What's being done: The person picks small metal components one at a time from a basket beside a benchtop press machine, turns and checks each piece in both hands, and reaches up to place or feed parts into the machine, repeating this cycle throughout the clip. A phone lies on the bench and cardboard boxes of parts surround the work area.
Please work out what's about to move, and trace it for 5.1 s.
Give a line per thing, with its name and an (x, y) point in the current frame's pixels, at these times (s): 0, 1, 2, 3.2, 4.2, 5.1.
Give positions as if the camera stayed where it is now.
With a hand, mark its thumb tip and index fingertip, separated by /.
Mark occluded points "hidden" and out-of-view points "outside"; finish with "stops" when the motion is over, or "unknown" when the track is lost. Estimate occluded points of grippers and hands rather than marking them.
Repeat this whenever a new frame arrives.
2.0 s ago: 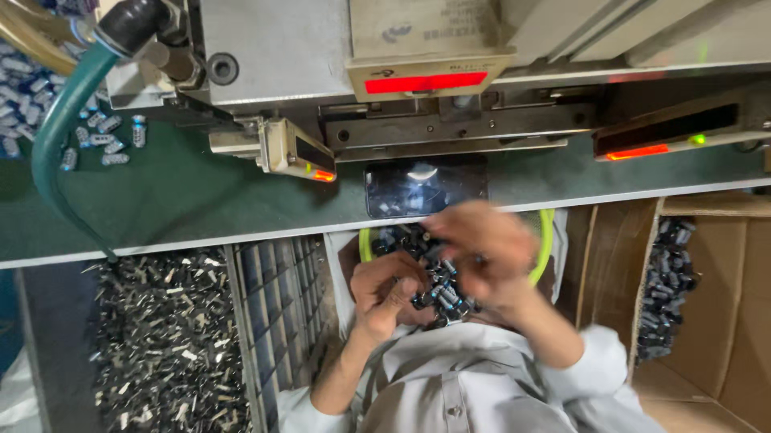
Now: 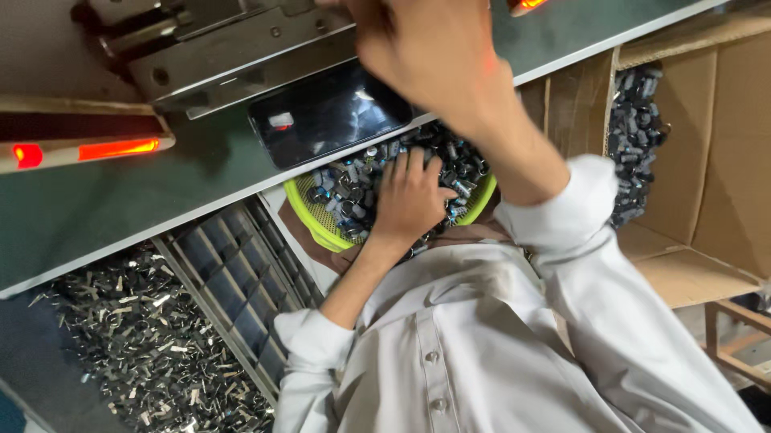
small grey-blue metal component: hidden hidden (356, 222) (372, 192) hidden hidden
left hand: (448, 187)/(436, 172) (386, 201)/(374, 183) (346, 227)/(350, 224) (354, 210)/(344, 198) (383, 184)/(373, 164) (410, 127)/(404, 108)
right hand: (376, 11)/(349, 5) (409, 178)/(412, 183) outside (390, 194)/(400, 178) (352, 12)/outside unknown

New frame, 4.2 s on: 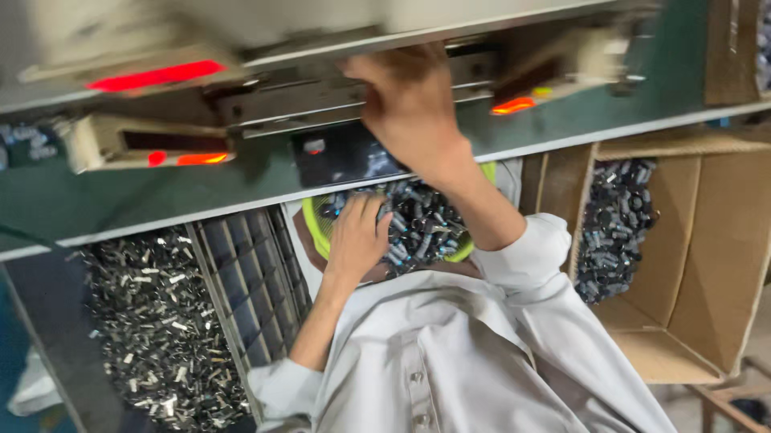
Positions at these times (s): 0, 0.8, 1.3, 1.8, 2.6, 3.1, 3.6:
small grey-blue metal component: hidden hidden hidden hidden (384, 196) (408, 146) hidden
left hand: (387, 218)/(382, 200) (422, 174)/(420, 157) unknown

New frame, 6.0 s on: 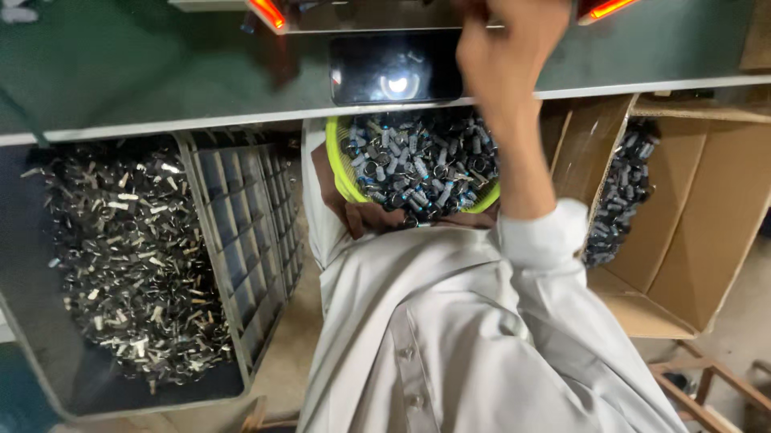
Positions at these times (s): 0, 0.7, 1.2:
left hand: (355, 271)/(349, 245) (345, 278)/(342, 247) (377, 262)/(381, 243)
right hand: (476, 7)/(468, 5) (399, 196)/(394, 182) (390, 165)/(384, 158)

